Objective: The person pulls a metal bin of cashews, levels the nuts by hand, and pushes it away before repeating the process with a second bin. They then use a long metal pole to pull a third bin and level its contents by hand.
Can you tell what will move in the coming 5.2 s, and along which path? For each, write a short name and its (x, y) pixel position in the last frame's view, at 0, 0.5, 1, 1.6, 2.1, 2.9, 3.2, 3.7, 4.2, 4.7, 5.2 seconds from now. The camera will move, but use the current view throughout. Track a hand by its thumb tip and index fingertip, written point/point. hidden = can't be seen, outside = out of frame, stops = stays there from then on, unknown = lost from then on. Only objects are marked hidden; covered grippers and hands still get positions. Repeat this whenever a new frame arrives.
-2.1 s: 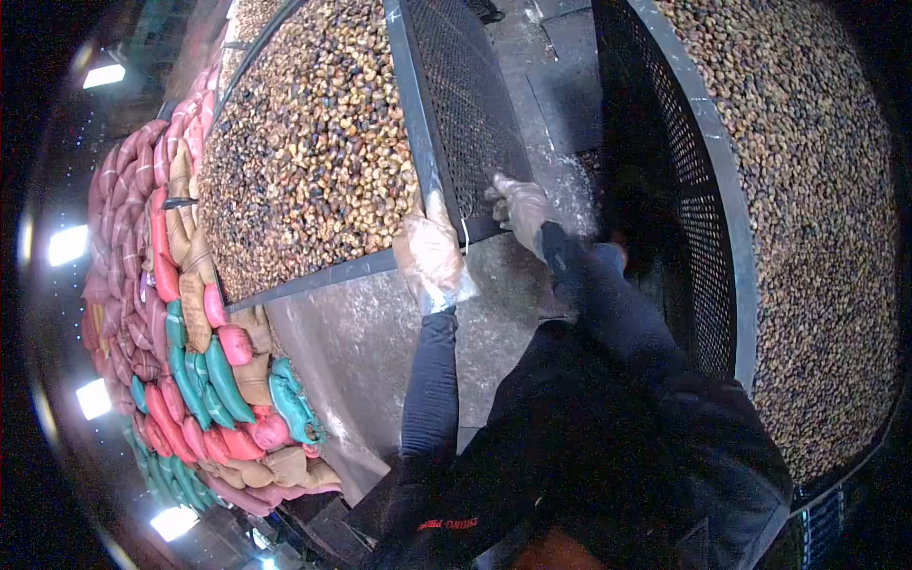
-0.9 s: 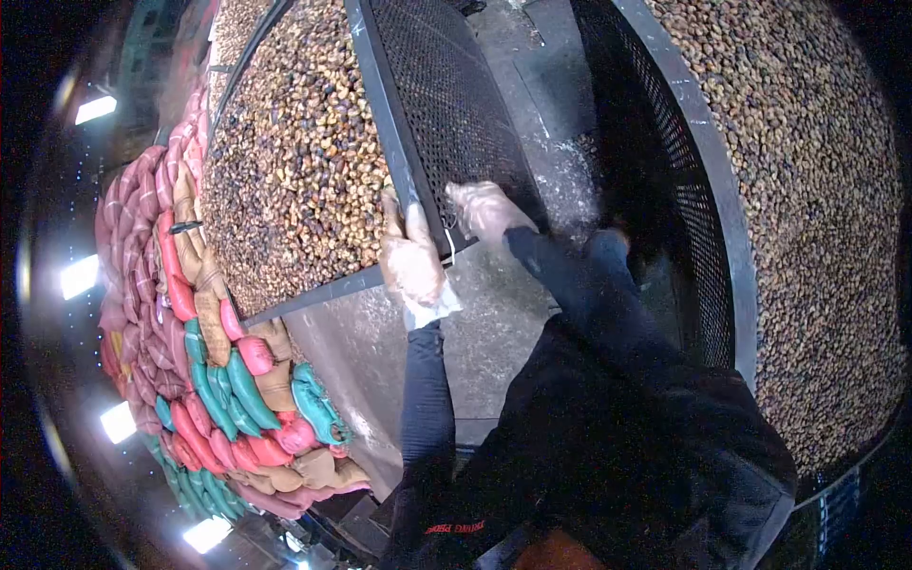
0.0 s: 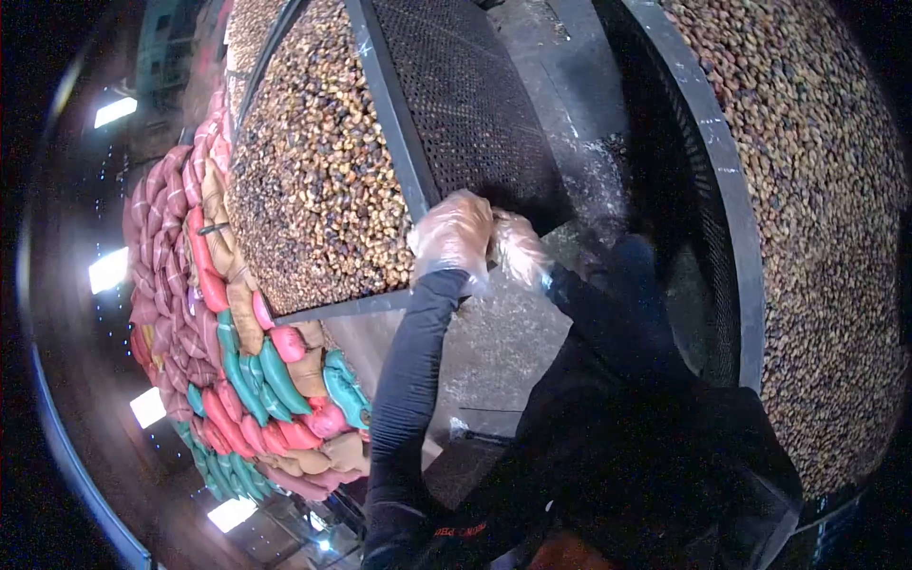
thin wire tie with white string: hidden hidden hidden hidden (445, 236) (465, 249) (462, 245) (466, 246) (468, 249) (466, 269) (470, 261)
left hand: (471, 231)/(471, 218) (494, 215)/(490, 227) (465, 199)/(487, 225) (449, 207)/(470, 217) (451, 205)/(466, 210) (433, 262)/(416, 248) (434, 261)/(416, 251) (438, 261)/(421, 252) (434, 257)/(424, 253) stops
right hand: (486, 219)/(472, 216) (492, 218)/(479, 224) (485, 225)/(469, 230) (475, 220)/(466, 219) (446, 203)/(440, 215) (458, 206)/(459, 222) (456, 202)/(456, 218) (456, 208)/(457, 220) (462, 204)/(457, 219) (509, 231)/(508, 242) (464, 221)/(471, 242)

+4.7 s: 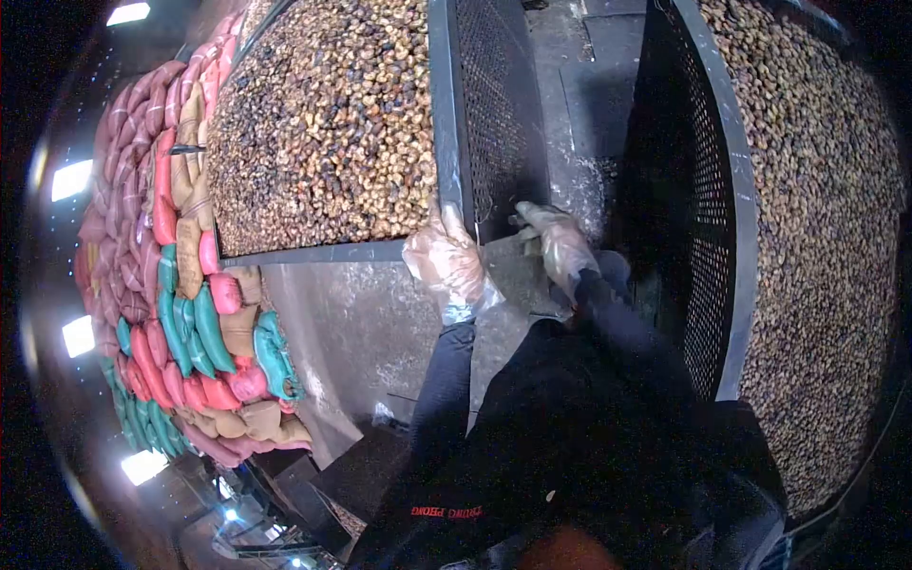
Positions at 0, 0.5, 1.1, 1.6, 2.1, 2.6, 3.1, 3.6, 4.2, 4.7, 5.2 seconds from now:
thin wire tie with white string: (477, 231) (484, 224) (481, 221) (482, 221) (482, 217) (481, 221) (475, 238) (482, 207) (482, 218) (481, 212) (479, 211)
left hand: (447, 209)/(433, 204) (447, 208)/(428, 202) (447, 209)/(430, 204) (448, 212)/(428, 204) (450, 213)/(429, 204) (445, 222)/(428, 222) (448, 215)/(433, 212) (451, 207)/(436, 201) stops
right hand: (528, 205)/(521, 216) (493, 181)/(490, 205) (484, 194)/(475, 182) (485, 184)/(476, 185) (481, 176)/(472, 185) (489, 180)/(478, 186) (483, 200)/(485, 204) (497, 196)/(483, 180) (498, 204)/(491, 203) (486, 200)/(484, 200) (485, 204)/(478, 186)

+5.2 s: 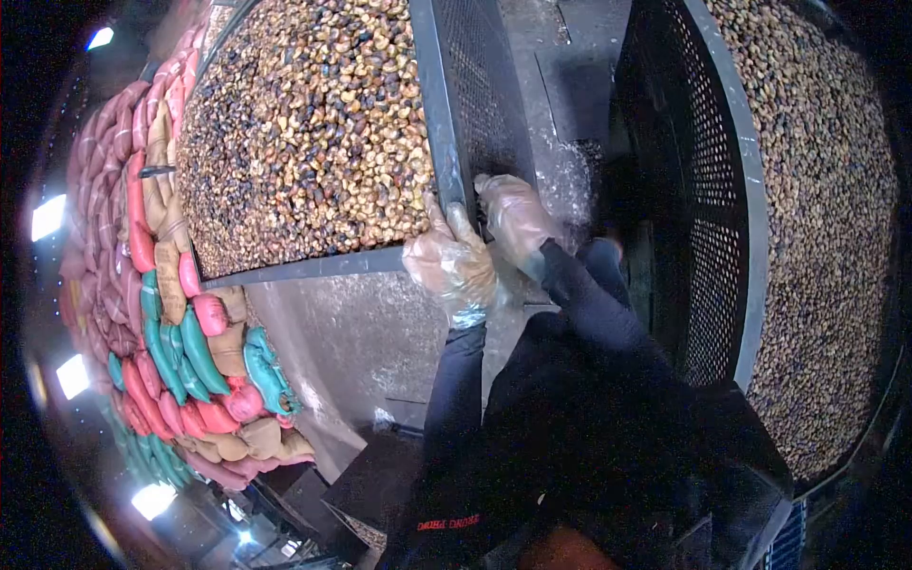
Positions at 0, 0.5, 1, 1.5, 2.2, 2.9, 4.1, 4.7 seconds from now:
thin wire tie with white string: (480, 208) (446, 259) stops
left hand: (450, 208)/(429, 204) (454, 205)/(425, 204) (453, 207)/(423, 198) (476, 230)/(413, 199) (689, 339)/(695, 279) (587, 142)/(574, 118) (592, 57)/(587, 58) (655, 172)/(647, 156)
right hand: (487, 201)/(477, 182) (499, 175)/(495, 198) (457, 112)/(453, 114) (683, 152)/(525, 123) (871, 325)/(761, 152) (776, 148)/(786, 133) (768, 146)/(770, 190) (787, 231)/(785, 229)

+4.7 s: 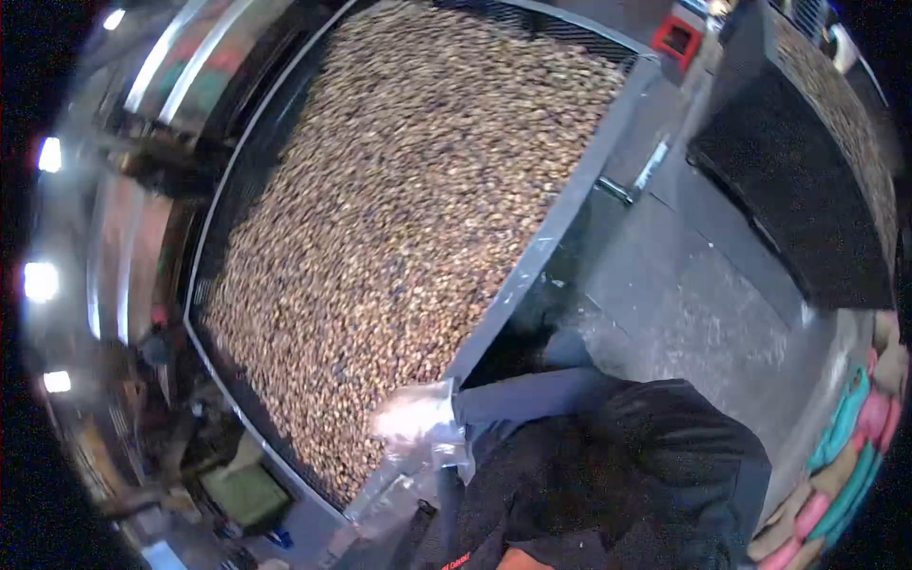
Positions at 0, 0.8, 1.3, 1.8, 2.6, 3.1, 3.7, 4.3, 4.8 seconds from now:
left hand: (459, 456)/(457, 461) (516, 203)/(490, 212) unknown
right hand: (397, 446)/(395, 432) (575, 13)/outside unknown

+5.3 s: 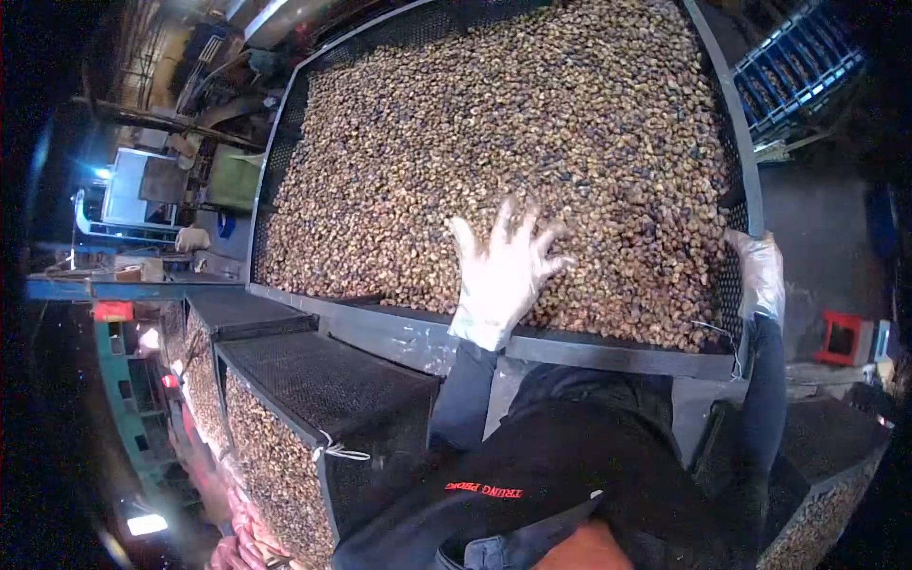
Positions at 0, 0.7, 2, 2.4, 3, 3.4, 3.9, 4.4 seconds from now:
left hand: (449, 223)/(518, 195) (440, 265)/(519, 227) (469, 268)/(599, 262) (518, 292)/(564, 281) (406, 249)/(472, 191) (406, 251)/(462, 186) (415, 246)/(479, 187) (463, 242)/(505, 217)
right hand: (732, 233)/(744, 236) (584, 284)/(578, 282) (582, 261)/(580, 250) (538, 305)/(532, 255) (525, 306)/(524, 281) (524, 322)/(512, 313) (522, 341)/(511, 331) (690, 227)/(591, 183)

